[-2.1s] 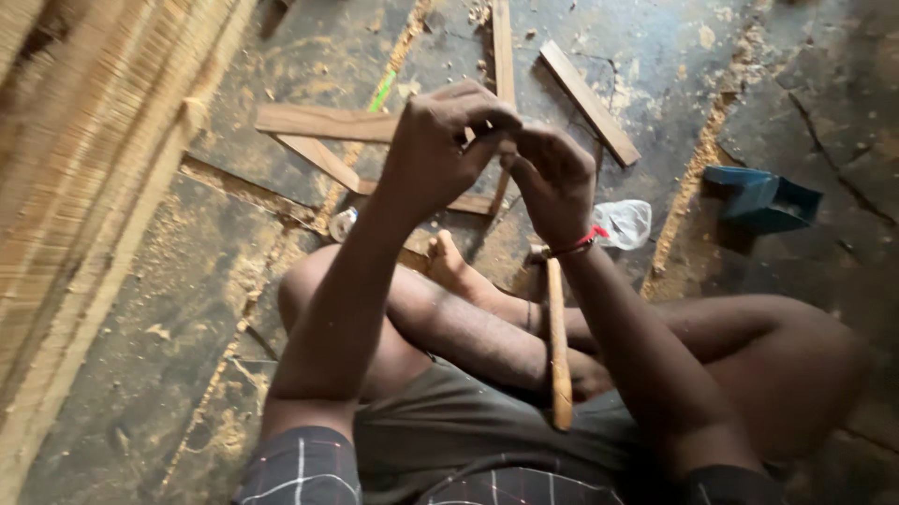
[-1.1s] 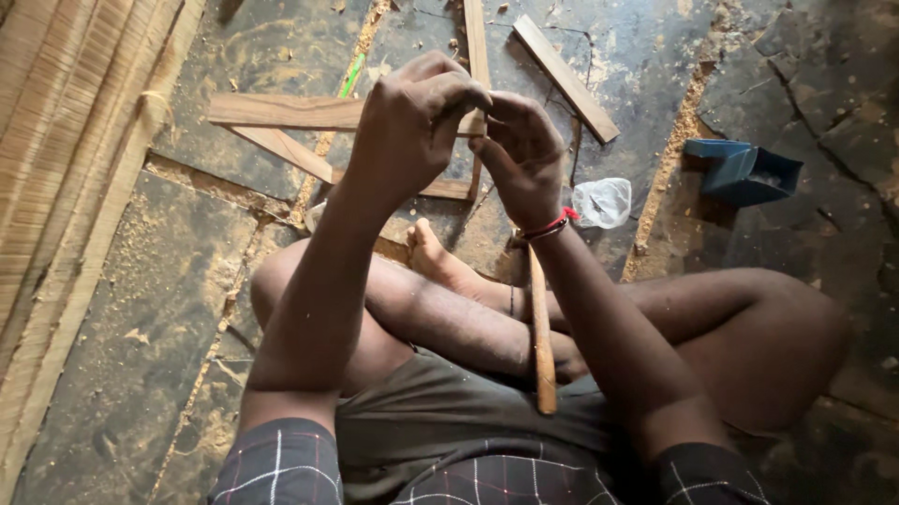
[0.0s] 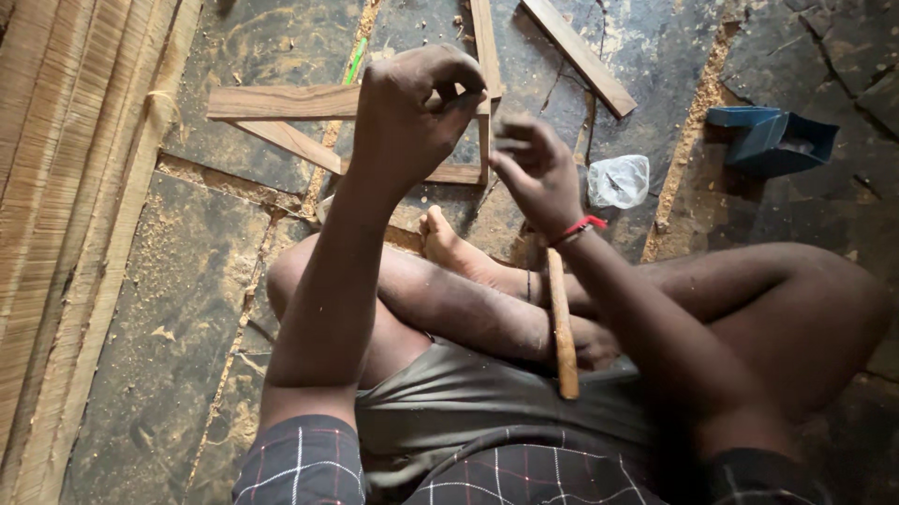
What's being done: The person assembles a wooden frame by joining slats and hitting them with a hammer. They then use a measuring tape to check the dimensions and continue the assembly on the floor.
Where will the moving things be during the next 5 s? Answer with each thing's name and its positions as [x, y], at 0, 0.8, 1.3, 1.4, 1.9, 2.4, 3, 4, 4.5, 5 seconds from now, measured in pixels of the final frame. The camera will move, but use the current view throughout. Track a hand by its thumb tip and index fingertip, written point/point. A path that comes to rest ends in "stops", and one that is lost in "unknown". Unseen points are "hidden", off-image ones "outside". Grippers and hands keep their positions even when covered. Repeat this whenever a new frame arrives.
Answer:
wooden-handled hammer: [559, 309] [561, 293] [541, 212] [518, 211] [540, 222] [583, 206] [587, 201] [580, 206] [573, 288] [531, 237]
left hand: [478, 91]/[475, 84] [475, 87]/[467, 83] [469, 88]/[459, 48] [472, 91]/[458, 52] [482, 90]/[462, 74] [486, 92]/[465, 79] [486, 91]/[470, 76] unknown
right hand: [492, 163]/[502, 134] [589, 295]/[569, 281] [659, 292]/[669, 208] [660, 287]/[653, 212] [659, 276]/[665, 204] [673, 267]/[684, 205] [671, 264]/[681, 198] [652, 295]/[640, 242] [586, 274]/[581, 248] [479, 125]/[492, 91]

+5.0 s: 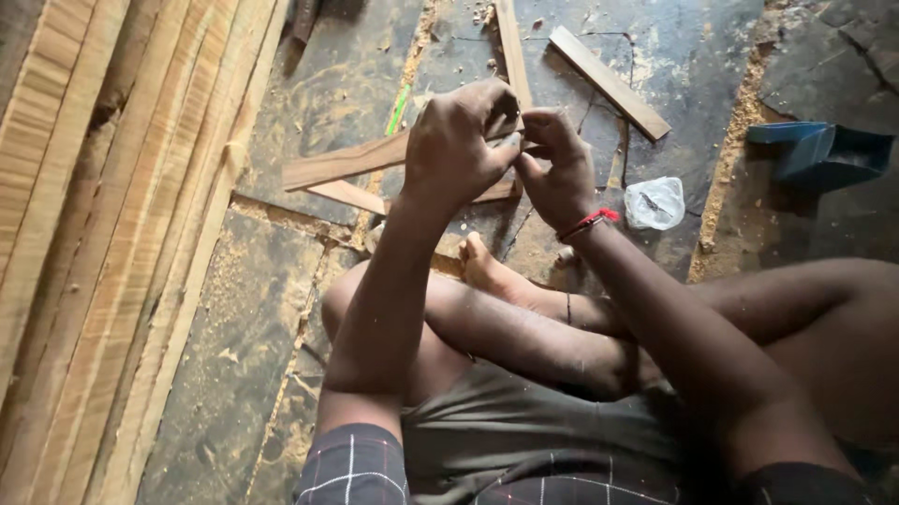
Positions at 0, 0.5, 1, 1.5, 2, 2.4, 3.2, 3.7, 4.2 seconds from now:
wooden slat frame: [393, 168] [396, 152] [405, 149] [405, 150] [410, 146] [410, 144] stops
left hand: [520, 132]/[507, 110] [525, 134]/[522, 101] [530, 128]/[528, 103] [528, 135]/[524, 107] [526, 126]/[532, 108] [535, 128]/[537, 104] [527, 136]/[514, 94] [516, 139]/[507, 84] [531, 140]/[516, 86]
right hand: [512, 150]/[522, 117] [520, 149]/[525, 124] [519, 148]/[527, 120] [521, 149]/[528, 120] [520, 149]/[529, 119] [521, 149]/[533, 119] [531, 136]/[548, 119] stops

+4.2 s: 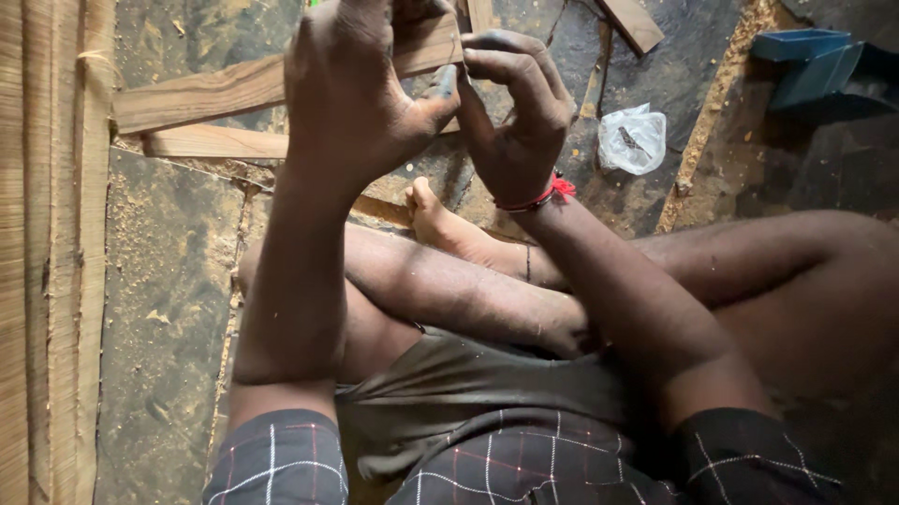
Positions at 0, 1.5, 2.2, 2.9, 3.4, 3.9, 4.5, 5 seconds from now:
wooden-handled hammer: hidden [571, 238] [498, 130] [531, 316] [531, 316] [531, 316] [548, 242] [423, 259]
wooden slat frame: [278, 101] [239, 108] [241, 98] [256, 94] [226, 97] [224, 94] [249, 83] [246, 86]
left hand: [454, 87]/[416, 9] [420, 51]/outside [416, 39]/outside [430, 42]/outside outside outside [407, 21]/outside [412, 15]/outside
right hand: [461, 71]/[469, 53] [600, 251]/[591, 224] [702, 219]/[712, 103] [578, 194]/[568, 173] outside outside [585, 285]/[593, 245] [712, 250]/[744, 148]

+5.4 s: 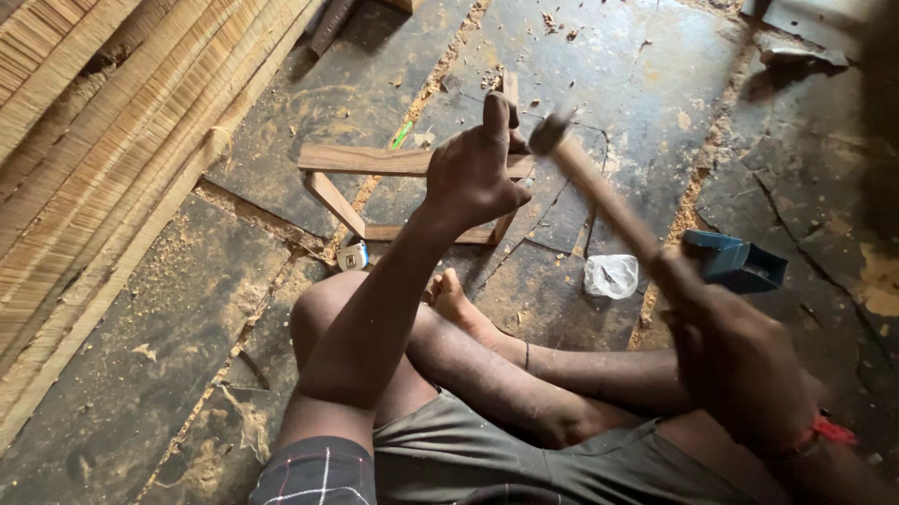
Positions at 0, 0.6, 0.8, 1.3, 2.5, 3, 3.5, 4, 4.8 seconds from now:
wooden-handled hammer: [618, 217] [637, 191] [604, 226] [631, 187] [621, 203] [608, 209] [661, 182] [591, 231] [589, 357]
wooden slat frame: [410, 189] [408, 191] [411, 190] [407, 191] [411, 188] [403, 191] [412, 193] [409, 197] [423, 203]
left hand: [519, 188]/[506, 121] [529, 191]/[503, 125] [527, 190]/[503, 123] [518, 189]/[499, 125] [515, 187]/[498, 125] [511, 181]/[495, 123] [479, 179]/[498, 106] [482, 183]/[500, 107] [449, 202]/[461, 164]
right hand: [671, 310]/[671, 243] [672, 308]/[680, 247] [662, 312]/[660, 248] [674, 305]/[675, 247] [654, 315]/[664, 254] [651, 309]/[650, 247] [677, 305]/[684, 253] [648, 318]/[654, 257] [611, 407]/[599, 375]

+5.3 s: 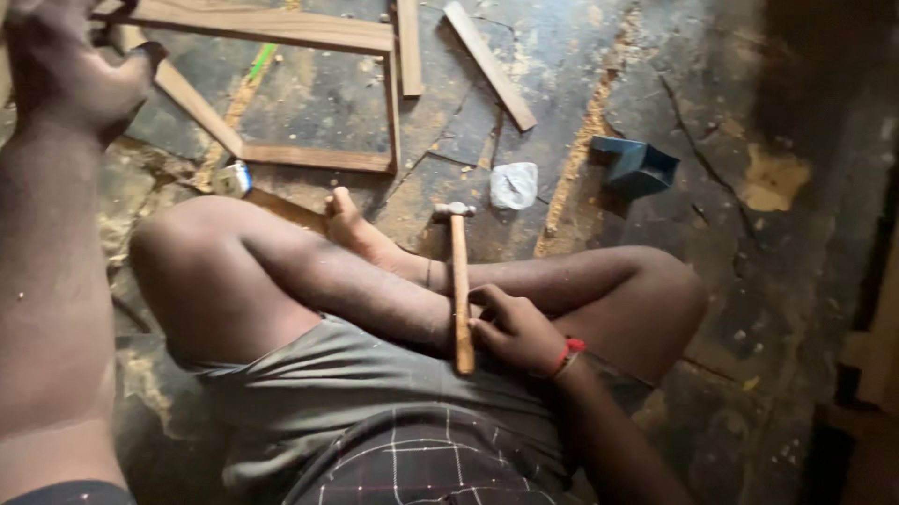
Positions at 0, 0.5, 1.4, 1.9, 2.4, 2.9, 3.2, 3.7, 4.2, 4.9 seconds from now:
wooden slat frame: [288, 84] [302, 77] [284, 45] [295, 50] [297, 48] [312, 56] [323, 56] [295, 38] [298, 31] [298, 31]
small white and blue tape measure: [232, 178] [232, 178] [232, 178] [232, 178] [232, 178] [232, 178] [232, 178] [232, 178] [232, 178] [179, 170]
left hand: [118, 40]/[106, 8] [149, 19]/outside [143, 12]/outside [133, 10]/outside [143, 15]/outside [176, 25]/outside [182, 21]/outside [198, 45]/outside [223, 126]/[152, 37] [226, 122]/[202, 73]
right hand: [469, 323]/[468, 301] [459, 244]/[471, 202] [417, 79]/[421, 43] [400, 116]/[407, 112] [404, 116]/[417, 121] [407, 104]/[413, 111] [411, 104]/[418, 113] [414, 110]/[459, 69] [398, 132]/[422, 91] [412, 123]/[439, 85]

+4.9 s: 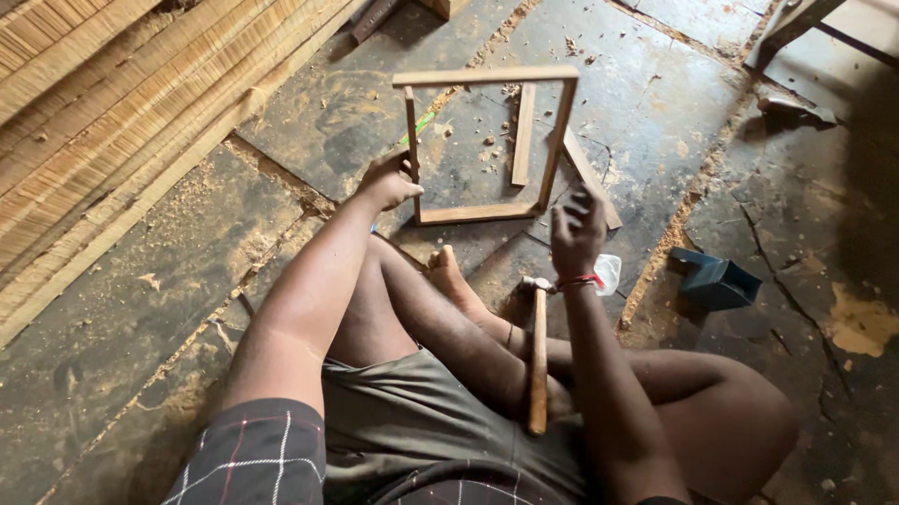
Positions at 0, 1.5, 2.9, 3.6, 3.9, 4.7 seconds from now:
wooden slat frame: [483, 146] [501, 157] [501, 152] [497, 154] [495, 161] [499, 161]
small white and blue tape measure: [377, 217] [383, 118] [522, 176] [403, 147] [406, 139] [413, 99]
left hand: [421, 191]/[418, 160] [380, 127]/[387, 113] [537, 180]/[530, 156] [411, 146]/[402, 141] [413, 134]/[407, 133] [423, 106]/[412, 95]
right hand: [554, 206]/[581, 183] [563, 142]/[566, 106] [571, 178]/[580, 175] [569, 177]/[596, 134] [592, 163]/[620, 129] [600, 162]/[625, 130]

